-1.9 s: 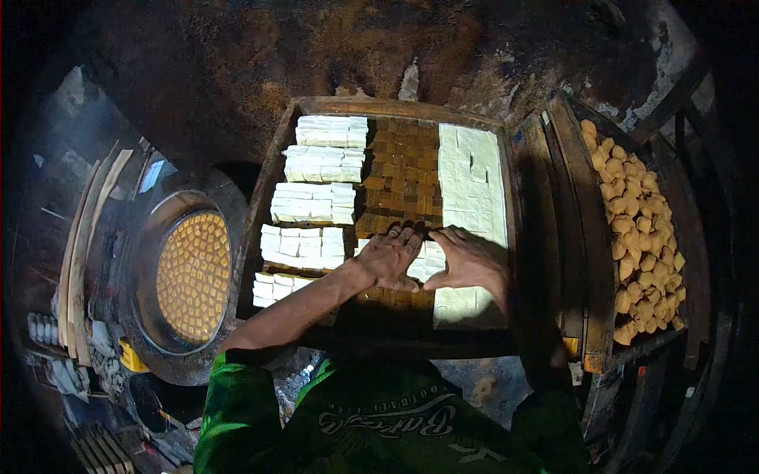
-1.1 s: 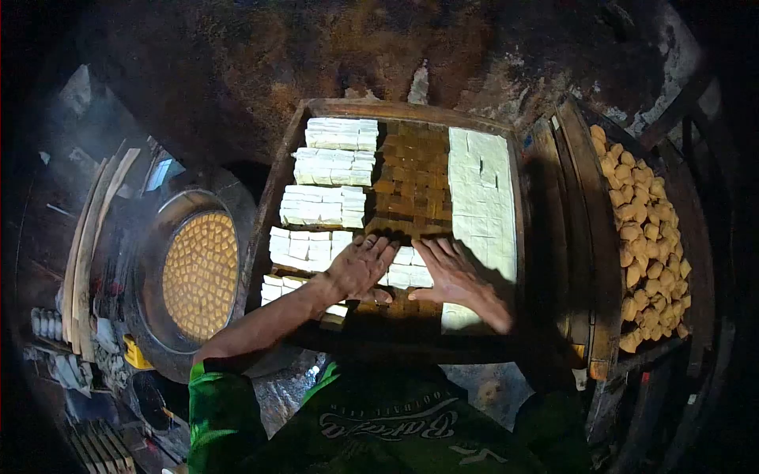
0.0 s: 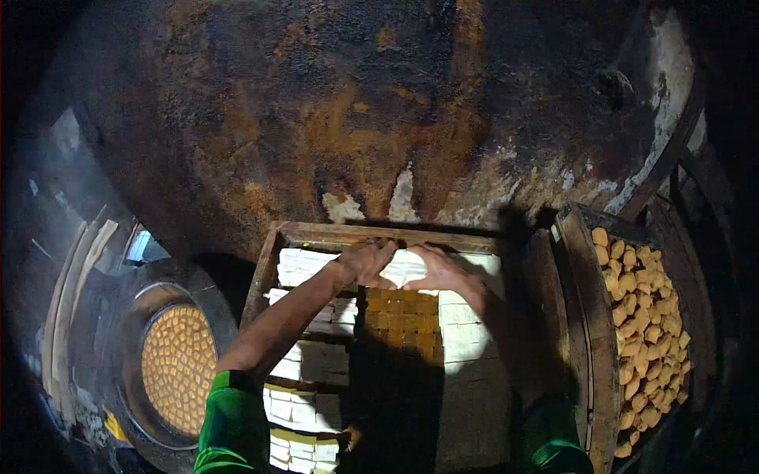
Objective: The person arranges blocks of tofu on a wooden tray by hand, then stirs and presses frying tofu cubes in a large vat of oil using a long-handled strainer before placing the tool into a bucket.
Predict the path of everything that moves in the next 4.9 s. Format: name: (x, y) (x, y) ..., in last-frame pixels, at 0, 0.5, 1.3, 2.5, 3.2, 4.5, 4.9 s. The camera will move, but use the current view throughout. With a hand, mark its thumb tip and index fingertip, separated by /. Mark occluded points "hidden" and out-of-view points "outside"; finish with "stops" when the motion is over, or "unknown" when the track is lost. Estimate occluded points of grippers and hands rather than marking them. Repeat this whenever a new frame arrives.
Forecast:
left hand: (393, 289)/(389, 248) (386, 294)/(387, 252) outside (441, 249)/(450, 246) (453, 246)/(467, 242) (460, 248)/(458, 246) (444, 247)/(451, 240)
right hand: (410, 289)/(413, 248) (420, 295)/(411, 255) (425, 371)/(407, 346) (496, 262)/(488, 256) (498, 266)/(484, 250) (502, 261)/(483, 253) (503, 265)/(490, 257)

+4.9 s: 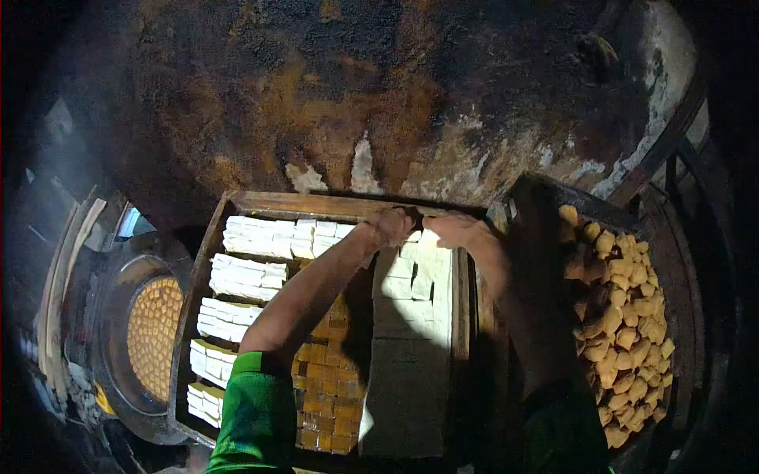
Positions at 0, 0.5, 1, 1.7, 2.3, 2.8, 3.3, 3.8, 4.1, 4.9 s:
stack of white tofu blocks: (416, 241) (418, 248) (421, 250) (418, 250) (416, 251) (421, 251) (422, 258) (419, 264) (421, 276) (419, 284)
left hand: (390, 218)/(397, 211) (404, 249)/(406, 231) (403, 263)/(405, 240) (402, 243)/(410, 231) (405, 246)/(406, 228) (415, 259)/(407, 240) (421, 267)/(413, 238) (427, 258)/(416, 247) (420, 271)/(405, 255) (418, 299)/(411, 260)
right hand: (446, 239)/(433, 229) (441, 248)/(430, 232) (442, 263)/(433, 239) (425, 249)/(427, 236) (433, 251)/(431, 243) (438, 257)/(432, 242) (440, 271)/(422, 244) (439, 275)/(426, 250) (439, 284)/(432, 259) (434, 309)/(429, 256)

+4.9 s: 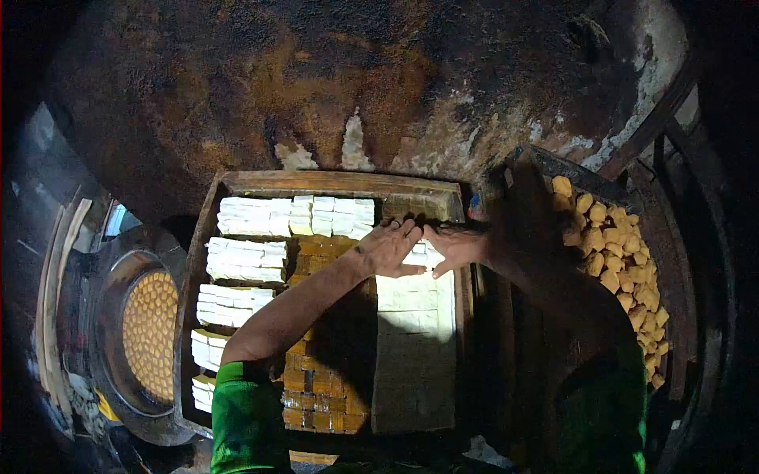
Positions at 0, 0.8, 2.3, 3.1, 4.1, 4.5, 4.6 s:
stack of white tofu blocks: (421, 255) (422, 247) (427, 266) (421, 281) (333, 246) (329, 266) (330, 265)
left hand: (422, 269)/(413, 230) (435, 237)/(411, 226) (433, 282)/(417, 244) (417, 297)/(414, 253) (330, 277)/(331, 224) (315, 295)/(318, 239) (314, 292)/(317, 241)
right hand: (437, 279)/(429, 227) (436, 262)/(424, 239) (443, 292)/(426, 249) (435, 302)/(430, 256) (342, 274)/(341, 230) (340, 293)/(337, 240) (339, 289)/(335, 243)

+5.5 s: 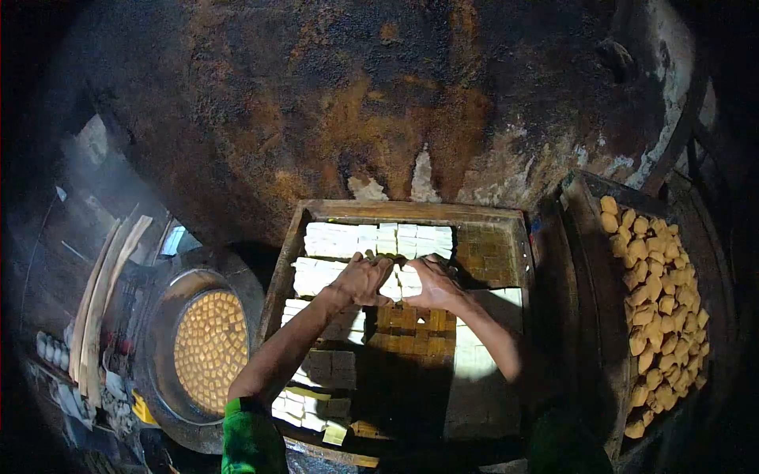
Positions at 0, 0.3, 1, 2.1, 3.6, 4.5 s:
stack of white tofu blocks: (401, 282) (407, 284) (429, 283) (417, 286) stops
stack of white tofu blocks: hidden hidden hidden (491, 297) (495, 299) (495, 315)
left hand: (385, 301)/(387, 260) (394, 303)/(394, 257) (428, 306)/(431, 265) (475, 293)/(492, 275) (483, 312)/(490, 288) (481, 327)/(483, 306)
right hand: (408, 302)/(409, 266) (421, 304)/(421, 256) (442, 306)/(443, 263) (514, 296)/(507, 288) (515, 307)/(501, 294) (519, 323)/(507, 302)

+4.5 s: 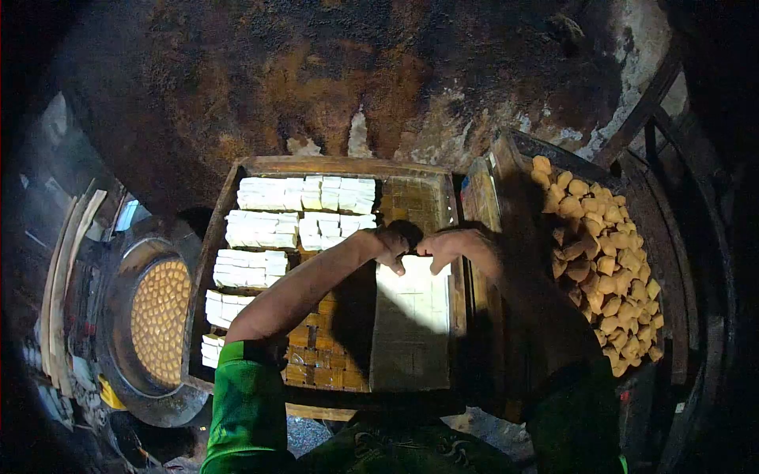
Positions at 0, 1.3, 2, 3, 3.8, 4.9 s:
stack of white tofu blocks: (415, 263) (415, 276) (417, 286) (416, 295) (416, 310) (391, 297)
left hand: (400, 274)/(404, 254) (402, 290)/(404, 273) (401, 303)/(412, 276) (403, 314)/(399, 289) (406, 333)/(399, 296) (387, 309)/(384, 283)
right hand: (440, 271)/(429, 252) (438, 286)/(424, 263) (438, 296)/(422, 270) (437, 311)/(423, 283) (435, 328)/(415, 289) (415, 308)/(409, 292)

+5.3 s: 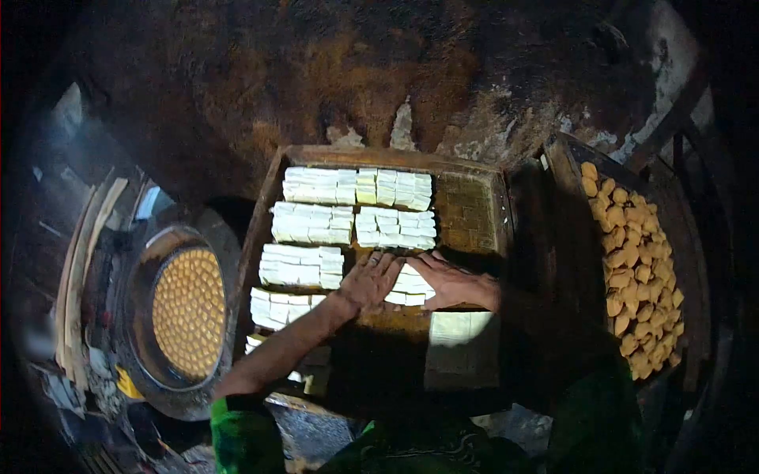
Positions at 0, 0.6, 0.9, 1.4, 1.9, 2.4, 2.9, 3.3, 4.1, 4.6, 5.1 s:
stack of white tofu blocks: (408, 284) (396, 279) (389, 277) (382, 280) (380, 277) (381, 276) (404, 281) (404, 279) (396, 278) stops
left hand: (396, 303)/(398, 255) (388, 304)/(392, 256) (383, 298)/(388, 256) (373, 307)/(371, 258) (372, 302)/(373, 255) (379, 302)/(377, 255) (414, 306)/(411, 259) (409, 302)/(410, 260) (446, 316)/(445, 305) (454, 324)/(469, 305) (454, 330)/(462, 308)
right hand: (427, 306)/(412, 257) (403, 303)/(408, 257) (409, 300)/(415, 258) (391, 313)/(399, 255) (387, 302)/(393, 261) (387, 304)/(393, 256) (423, 310)/(427, 258) (430, 304)/(431, 260) (479, 315)/(474, 305) (495, 327)/(482, 314) (493, 327)/(477, 311)

